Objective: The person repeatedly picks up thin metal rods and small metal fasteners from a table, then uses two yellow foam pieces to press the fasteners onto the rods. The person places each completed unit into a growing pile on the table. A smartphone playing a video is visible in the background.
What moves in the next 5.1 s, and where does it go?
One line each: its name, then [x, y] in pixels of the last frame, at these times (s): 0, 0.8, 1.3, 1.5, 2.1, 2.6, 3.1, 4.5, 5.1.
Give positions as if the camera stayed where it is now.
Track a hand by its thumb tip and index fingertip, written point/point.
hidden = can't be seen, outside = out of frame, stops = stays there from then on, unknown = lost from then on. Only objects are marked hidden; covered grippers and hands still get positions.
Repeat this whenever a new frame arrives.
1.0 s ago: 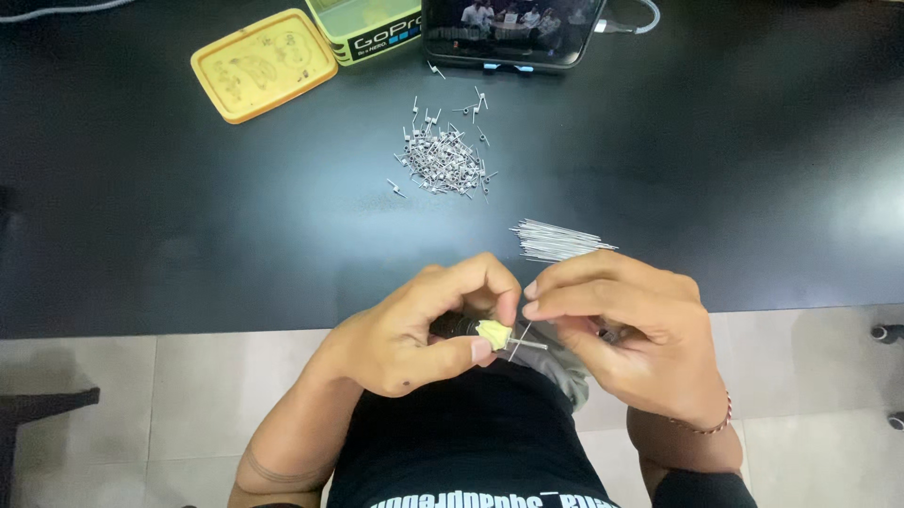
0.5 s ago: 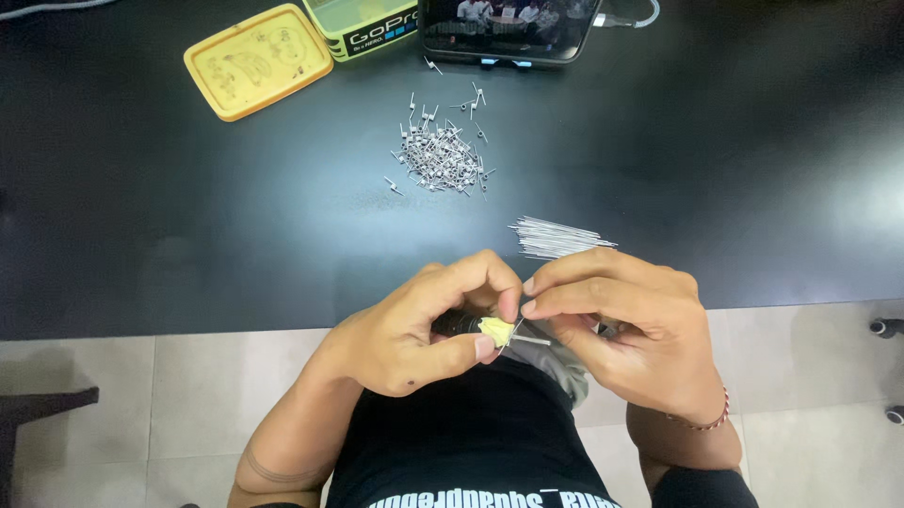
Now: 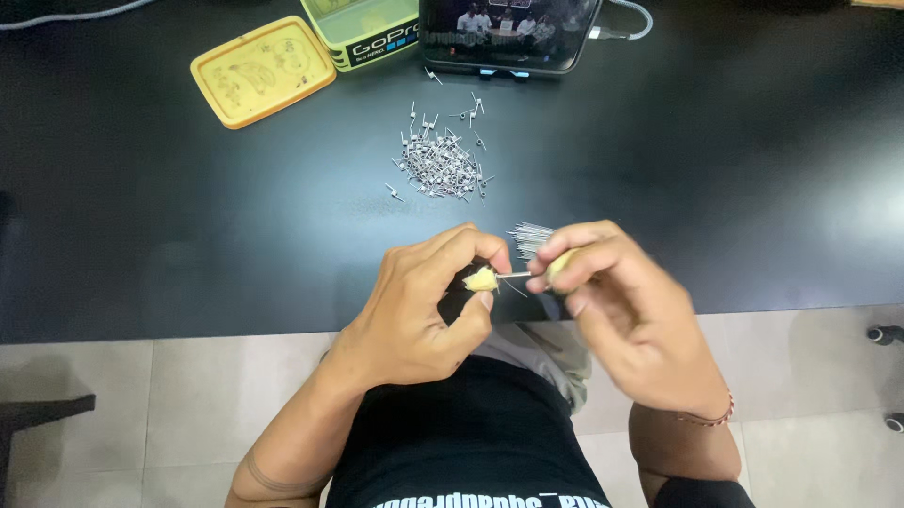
yellow-tipped tool with metal shaft: [480, 281] [495, 282] [512, 287] [497, 274] [497, 266] [501, 266] hidden [498, 323] [489, 280]
rounded yellow foam winding tool: [562, 267] [535, 277] [550, 281] [541, 269] [537, 263] [539, 260] [617, 261] hidden [564, 267]
thin metal rod: [510, 285] [513, 286] [512, 292] [511, 294] [514, 263] [516, 259] hidden hidden hidden
thin metal rod: hidden hidden hidden hidden hidden hidden hidden [517, 326] [513, 286]
left hand: [481, 294]/[499, 274] [501, 295]/[504, 274] [506, 296]/[540, 261] [497, 286]/[509, 260] [497, 273]/[505, 251] [487, 266]/[495, 260] [382, 231]/[420, 186] [501, 336]/[513, 310] [501, 296]/[504, 272]
right hand: [575, 291]/[558, 290] [555, 278]/[547, 280] [573, 248]/[585, 304] [542, 286]/[554, 256] [552, 237]/[573, 299] [557, 228]/[567, 296] [587, 247]/[568, 240] [558, 297]/[532, 310] [567, 289]/[587, 253]

